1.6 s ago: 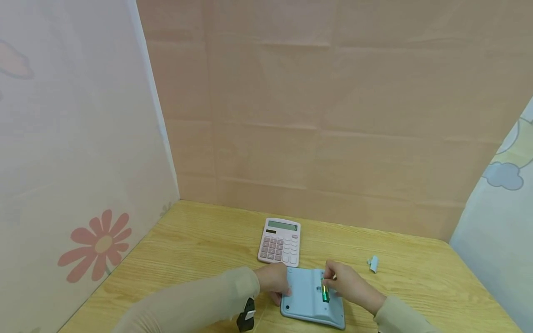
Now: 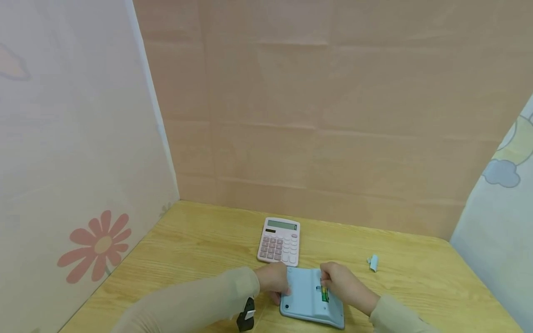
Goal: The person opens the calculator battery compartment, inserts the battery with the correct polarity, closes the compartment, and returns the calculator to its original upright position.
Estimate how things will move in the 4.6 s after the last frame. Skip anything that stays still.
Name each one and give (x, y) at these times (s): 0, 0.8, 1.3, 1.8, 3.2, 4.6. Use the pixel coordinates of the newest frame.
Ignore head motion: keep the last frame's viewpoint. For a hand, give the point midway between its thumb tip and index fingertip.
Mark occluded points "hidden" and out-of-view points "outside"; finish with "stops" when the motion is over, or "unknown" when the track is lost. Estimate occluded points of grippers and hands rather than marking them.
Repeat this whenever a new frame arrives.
right hand: (328, 288) (329, 288) (332, 280) (361, 256) (375, 262) (375, 265)

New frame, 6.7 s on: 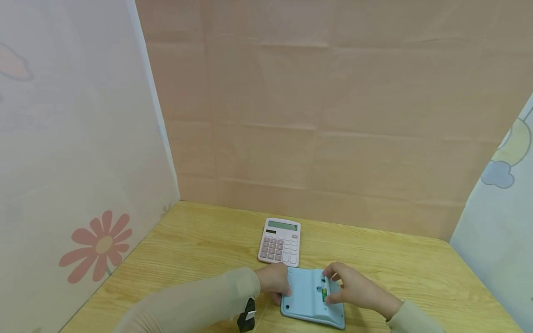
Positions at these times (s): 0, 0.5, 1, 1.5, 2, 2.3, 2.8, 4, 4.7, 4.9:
right hand: (330, 292) (329, 294) (329, 295) (328, 296) (329, 296) (327, 297) (328, 295) (329, 286) (342, 282) (338, 284)

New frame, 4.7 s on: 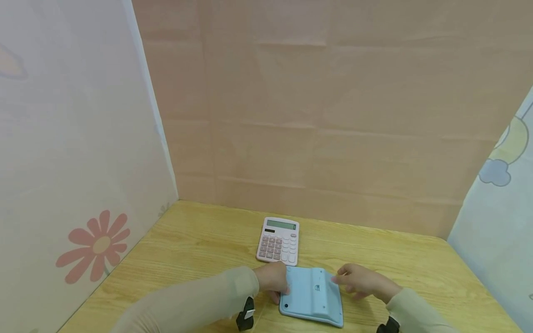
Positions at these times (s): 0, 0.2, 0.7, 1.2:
right hand: (341, 281) (337, 283) (332, 288) (333, 290)

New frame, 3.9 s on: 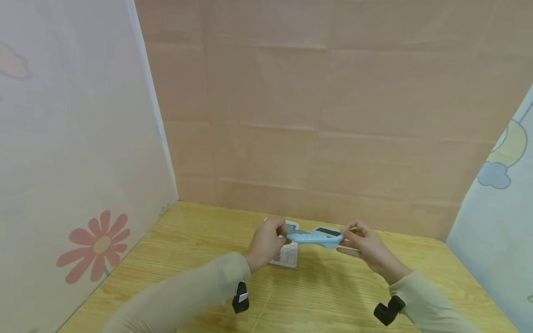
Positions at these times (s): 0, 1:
left hand: (292, 244) (285, 228)

